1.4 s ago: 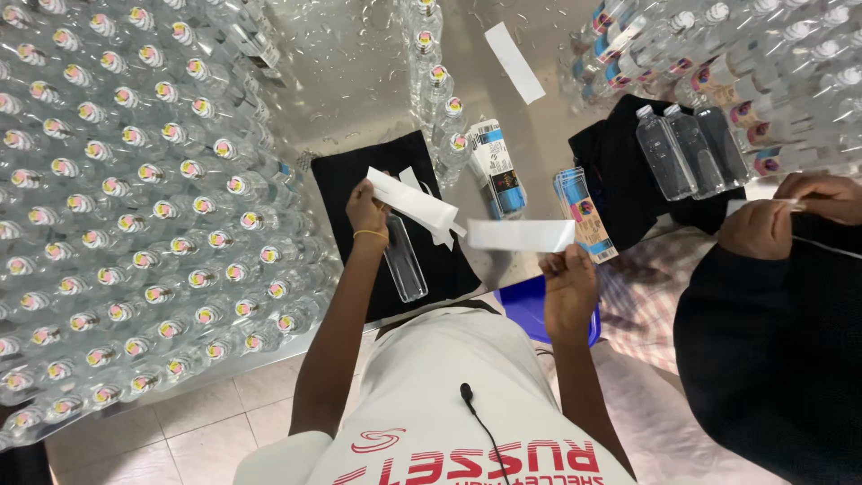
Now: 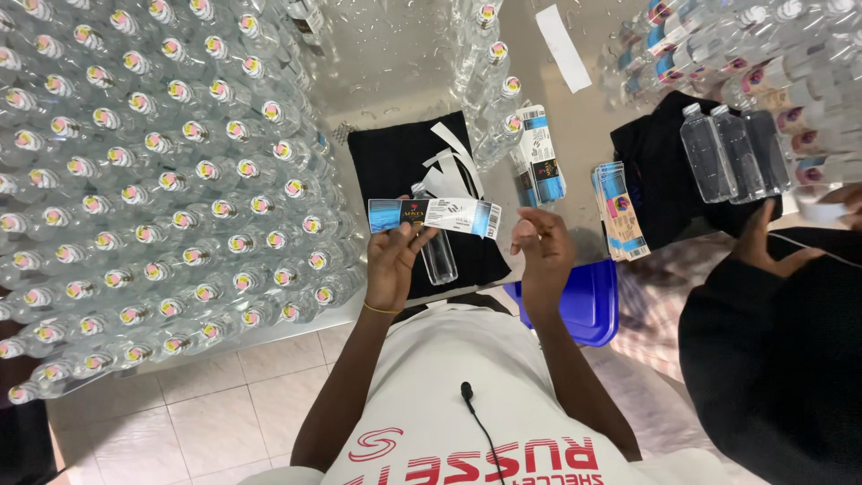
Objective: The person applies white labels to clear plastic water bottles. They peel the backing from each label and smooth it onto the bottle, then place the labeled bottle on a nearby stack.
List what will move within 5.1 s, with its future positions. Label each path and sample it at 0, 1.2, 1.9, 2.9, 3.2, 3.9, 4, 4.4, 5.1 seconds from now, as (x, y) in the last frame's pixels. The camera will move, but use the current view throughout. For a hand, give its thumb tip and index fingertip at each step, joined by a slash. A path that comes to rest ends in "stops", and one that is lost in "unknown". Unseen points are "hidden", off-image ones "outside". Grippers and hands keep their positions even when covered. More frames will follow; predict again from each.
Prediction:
clear plastic water bottle: (435, 245) (435, 245) (435, 245) (430, 249) (430, 243) (485, 185) (487, 194) (490, 218) (329, 56)
blue, black and white label: (434, 216) (439, 264) (437, 262) (465, 262) (452, 264) (444, 228) (449, 233) (453, 249) (331, 79)
left hand: (406, 228)/(410, 202) (426, 266)/(420, 267) (429, 260)/(423, 264) (444, 243)/(415, 234) (446, 242)/(414, 231) (461, 280)/(440, 244) (468, 270)/(437, 234) (467, 270)/(434, 233) (409, 302)/(398, 276)
right hand: (521, 228)/(522, 212) (453, 256)/(457, 262) (449, 260)/(455, 260) (454, 288)/(467, 248) (439, 279)/(451, 228) (442, 250)/(449, 205) (438, 254)/(442, 208) (448, 270)/(444, 220) (315, 77)/(328, 43)

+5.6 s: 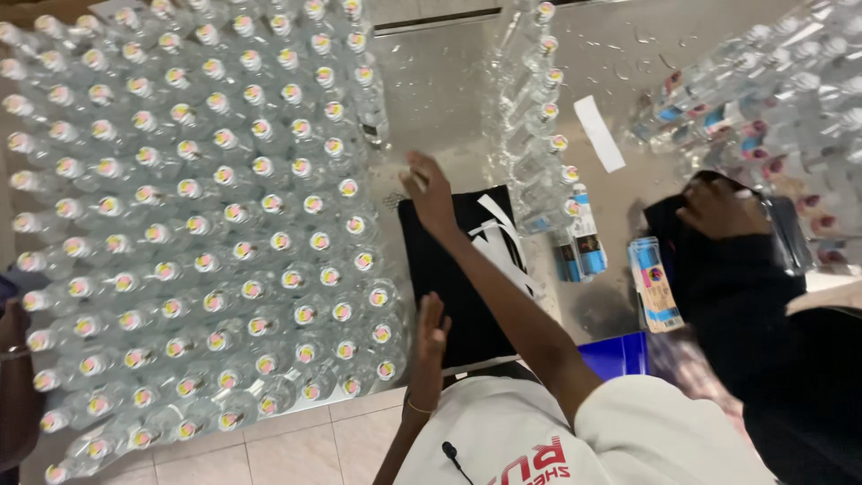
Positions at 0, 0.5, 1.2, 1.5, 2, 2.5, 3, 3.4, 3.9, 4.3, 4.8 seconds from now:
clear plastic water bottle: (550, 202) (550, 202) (546, 221) (518, 261) (485, 309) (497, 328) stops
blue, black and white label: hidden (628, 237) (579, 227) (592, 230) (580, 269) (519, 316) (513, 321) (509, 327) (522, 332) (546, 305) (551, 322)
left hand: (439, 332)/(425, 297) (564, 341)/(560, 290) (571, 225)/(534, 203) (523, 260)/(479, 245) (501, 284)/(464, 278) (482, 295)/(473, 275) (478, 311)/(478, 308) (483, 327)/(483, 324) (502, 331)/(498, 303) (493, 318)/(487, 305) (520, 328)/(516, 311)
right hand: (404, 173)/(408, 155) (595, 265)/(586, 214) (580, 228)/(587, 223) (600, 232)/(605, 227) (590, 283)/(583, 271) (532, 310)/(505, 335) (512, 333)/(525, 303) (494, 338)/(500, 313) (537, 306)/(539, 285) (589, 303)/(624, 292) (536, 340)/(547, 313)

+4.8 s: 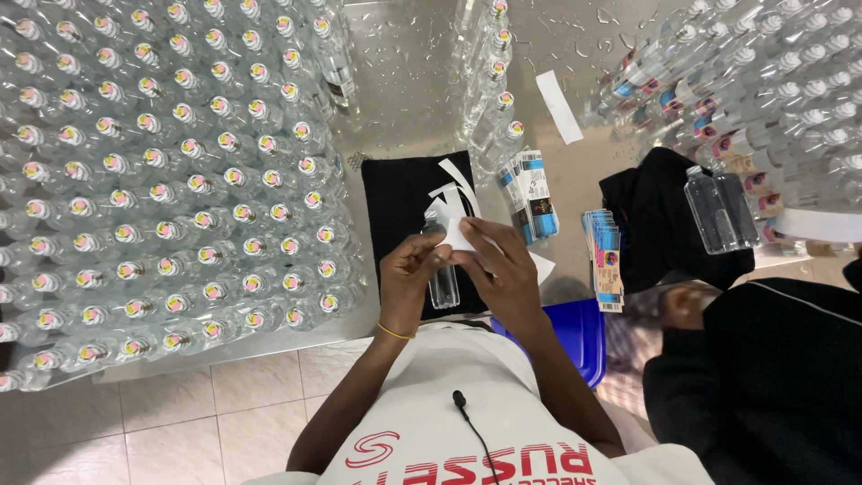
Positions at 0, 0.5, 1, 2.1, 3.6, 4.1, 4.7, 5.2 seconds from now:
blue, black and white label: (471, 240) (482, 241) (478, 247) (495, 232) (444, 279) (429, 281) (415, 287) (431, 283)
left hand: (447, 250)/(445, 235) (459, 248)/(460, 236) (470, 253)/(468, 247) (454, 246)/(438, 234) (413, 280)/(412, 252) (402, 289)/(400, 270) (418, 291)/(411, 281) (435, 290)/(428, 282)
right hand: (455, 253)/(461, 223) (471, 254)/(484, 226) (476, 259)/(479, 238) (546, 229)/(564, 216) (463, 276)/(458, 254) (415, 304)/(419, 274) (421, 303)/(417, 285) (439, 299)/(433, 289)

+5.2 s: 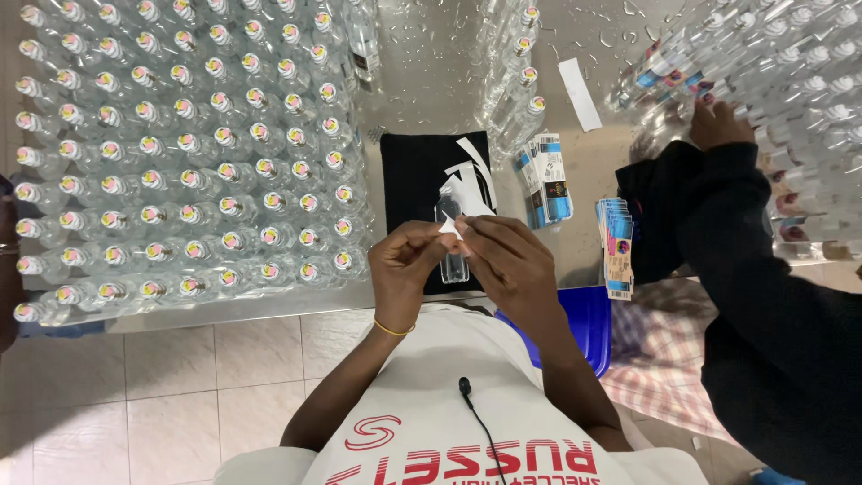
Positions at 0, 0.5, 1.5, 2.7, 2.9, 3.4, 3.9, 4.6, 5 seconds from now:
blue, black and white label: (451, 229) (468, 224) (481, 222) (480, 216) (468, 216) (450, 233) (461, 222) (472, 218) (464, 217)
left hand: (454, 238)/(448, 230) (465, 229)/(468, 222) (475, 228)/(473, 217) (453, 222)/(449, 221) (428, 216)/(423, 215) (441, 208)/(439, 196) (455, 199)/(451, 189) (475, 210)/(471, 197) (476, 213)/(478, 200)
right hand: (459, 244)/(454, 232) (476, 237)/(471, 223) (485, 223)/(481, 218) (510, 191)/(509, 188) (556, 179)/(553, 177) (524, 195)/(524, 193) (519, 193)/(520, 189) (480, 204)/(480, 195) (480, 208)/(478, 203)

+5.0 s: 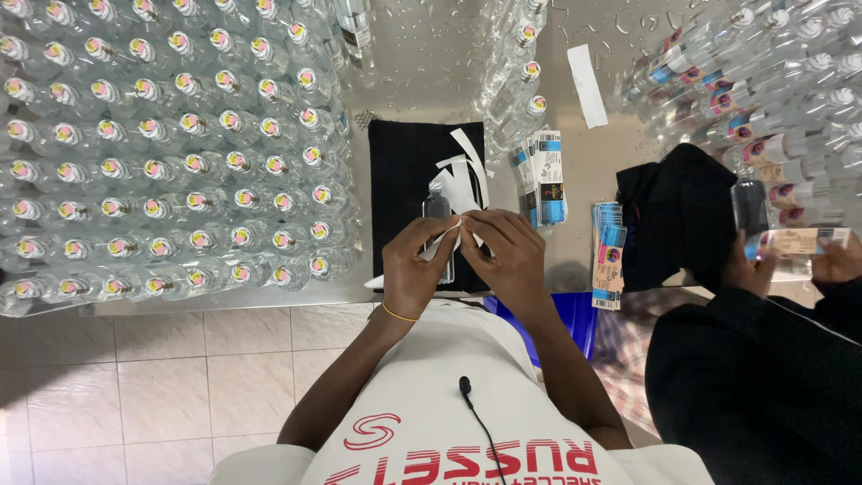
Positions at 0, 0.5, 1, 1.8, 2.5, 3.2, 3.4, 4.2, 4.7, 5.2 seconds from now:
blue, black and white label: (444, 236) (447, 238) (436, 232) (459, 215) (469, 232) (478, 224) (478, 222) (485, 219) (478, 225) (494, 220)
left hand: (458, 231)/(461, 219) (441, 219)/(436, 209) (420, 205)/(422, 193) (450, 224)/(447, 205) (463, 222)/(469, 220) (458, 225)/(457, 223) (463, 238)/(464, 223) (475, 241)/(477, 231) (450, 227)/(456, 223) (426, 195)/(429, 193)
right hand: (462, 226)/(460, 222) (485, 213)/(488, 210) (506, 206)/(504, 207) (479, 213)/(477, 202) (477, 233)/(477, 224) (492, 228)/(495, 223) (488, 230)/(492, 225) (486, 240)/(493, 230) (494, 233)/(499, 222) (541, 246)/(538, 237)

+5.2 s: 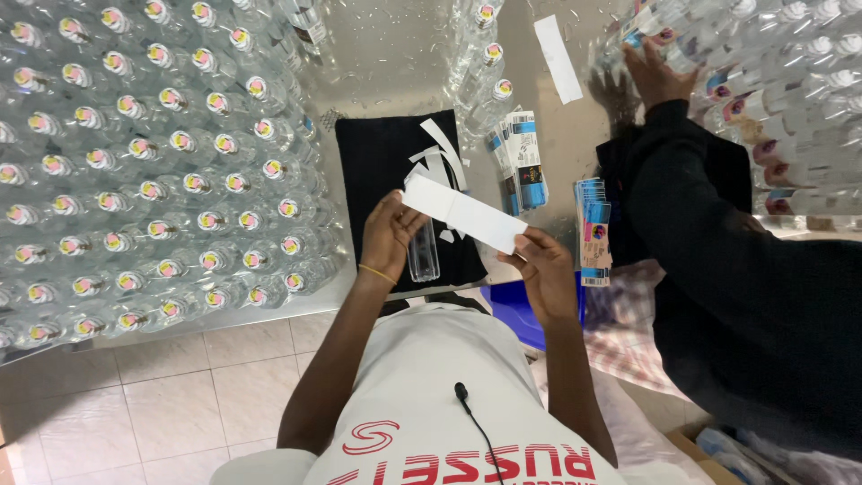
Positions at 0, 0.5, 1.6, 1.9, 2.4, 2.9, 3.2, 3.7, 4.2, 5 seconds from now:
clear plastic water bottle: (422, 240) (422, 240) (422, 240) (422, 240) (422, 240) (422, 240) (422, 240) (422, 240) (422, 240) (406, 259)
blue, black and white label: (469, 216) (569, 258) (421, 200) (435, 223) (430, 236) (421, 258) (420, 261) (421, 263) (421, 262) (445, 268)
white backing paper strip: (423, 178) (463, 150) (471, 158) stops
left hand: (397, 196)/(400, 193) (429, 131)/(421, 128) (401, 206)/(397, 202) (427, 228)/(423, 214) (427, 285)/(426, 278) (409, 257)/(402, 261) (409, 259)/(404, 263) (408, 263)/(403, 263) (410, 259)/(405, 262) (415, 253)/(397, 238)
right hand: (519, 238)/(515, 228) (586, 266)/(585, 257) (462, 240)/(446, 233) (456, 243)/(464, 219) (449, 233)/(453, 236) (439, 258)/(443, 266) (438, 260)/(440, 268) (438, 263)/(441, 269) (435, 263)/(438, 269) (444, 294)/(474, 248)

